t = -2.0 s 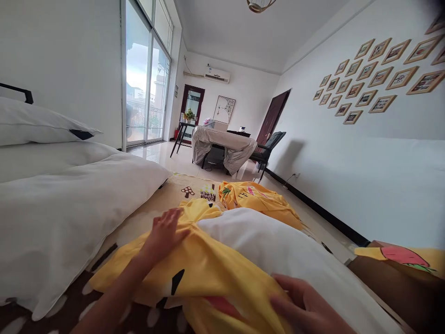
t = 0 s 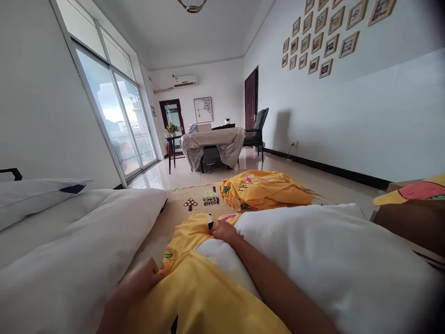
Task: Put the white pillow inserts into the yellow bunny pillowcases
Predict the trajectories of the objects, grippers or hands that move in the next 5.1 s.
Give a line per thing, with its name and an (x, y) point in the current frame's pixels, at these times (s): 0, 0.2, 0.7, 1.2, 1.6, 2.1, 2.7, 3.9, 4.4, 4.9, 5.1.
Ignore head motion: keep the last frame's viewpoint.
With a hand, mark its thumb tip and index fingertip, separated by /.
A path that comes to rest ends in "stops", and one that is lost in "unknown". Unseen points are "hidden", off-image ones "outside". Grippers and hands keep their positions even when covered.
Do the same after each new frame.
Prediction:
yellow bunny pillowcase: (195, 283) (191, 279) (194, 245) (185, 272) (192, 270) (200, 273) (195, 266) (204, 268) stops
left hand: (164, 274)/(149, 277) (165, 263)/(162, 265) (172, 235)/(163, 215) unknown
right hand: (210, 231)/(214, 227) (211, 226)/(212, 223) (204, 287)/(189, 273) (207, 314)/(202, 309) (209, 273)/(211, 272) (216, 267)/(210, 274) (208, 274)/(210, 286) (208, 278)/(206, 285) (205, 284)/(200, 291) (204, 298)/(198, 303) (208, 293)/(198, 297)

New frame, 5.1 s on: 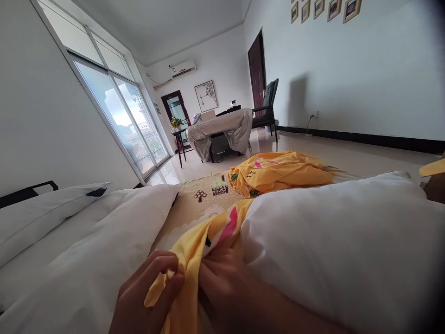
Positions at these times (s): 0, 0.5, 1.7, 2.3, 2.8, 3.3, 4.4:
left hand: (182, 271)/(178, 274) (176, 272)/(175, 288) (173, 276)/(179, 289) (184, 267)/(179, 285) (180, 271)/(183, 285) (178, 265)/(185, 269) (174, 259)/(178, 263)
right hand: (198, 286)/(186, 290) (190, 283)/(187, 293) (189, 294)/(184, 298) (198, 296)/(191, 301) (201, 298)/(192, 306) (194, 279)/(187, 284) (190, 278)/(192, 290)

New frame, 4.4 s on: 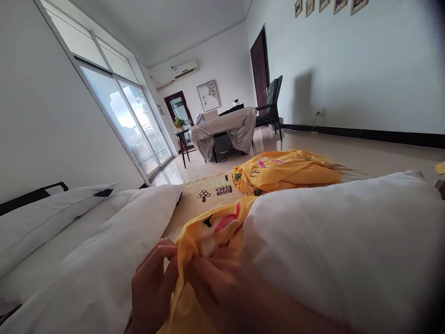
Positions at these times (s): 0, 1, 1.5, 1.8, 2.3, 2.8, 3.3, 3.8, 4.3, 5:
yellow bunny pillowcase: (191, 255) (198, 257) (198, 256) (195, 258) (199, 264) (195, 266) (198, 260) (192, 260) (192, 263) (193, 265)
left hand: (179, 258)/(183, 261) (186, 273)/(194, 284) (188, 272)/(194, 283) unknown
right hand: (195, 276)/(198, 287) (202, 283)/(204, 289) (199, 296)/(199, 297) (204, 299)/(205, 305) (201, 291)/(215, 298) (203, 274)/(207, 288) (203, 260)/(201, 265) (196, 270)/(195, 279) (195, 284)/(190, 292) (192, 285)/(191, 298)

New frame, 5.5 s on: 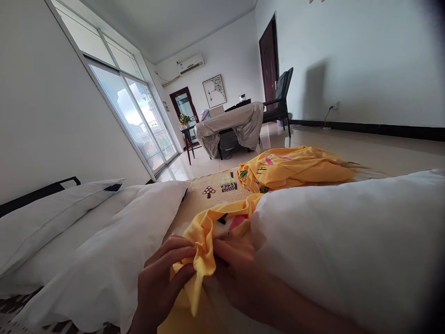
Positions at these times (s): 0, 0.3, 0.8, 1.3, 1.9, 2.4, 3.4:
yellow bunny pillowcase: (204, 255) (203, 256) (200, 260) (148, 312) outside outside outside
left hand: (191, 263)/(196, 256) (192, 261)/(196, 261) (190, 285)/(183, 292) (145, 274)/(152, 272) (82, 308)/(101, 299) (98, 304)/(108, 298) (106, 278)/(112, 274)
right hand: (208, 254)/(206, 269) (206, 258)/(208, 278) (197, 283)/(211, 307) (167, 267)/(160, 272) (105, 290)/(115, 314) (115, 274)/(114, 295) (118, 271)/(128, 282)

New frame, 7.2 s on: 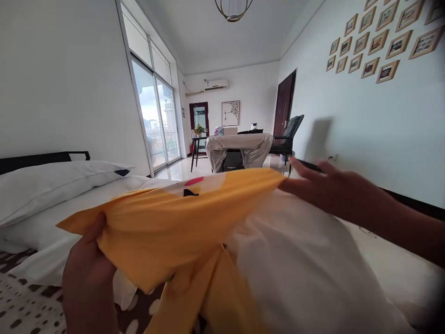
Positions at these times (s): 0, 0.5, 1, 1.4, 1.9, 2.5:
yellow bunny pillowcase: (188, 237) (166, 272) (173, 273) (183, 260) (176, 253) (178, 256)
white pillow insert: (299, 264) (286, 294) (260, 276) stops
left hand: (104, 215)/(112, 203) (118, 223)/(116, 232) (157, 244)/(142, 231) (171, 235)/(165, 245) (152, 231)/(151, 236) (171, 229)/(164, 239)
right hand: (306, 183)/(278, 186) (212, 222)/(197, 220) (178, 229)/(179, 234) (184, 211)/(180, 215) (187, 196)/(191, 201) (184, 194)/(183, 195)

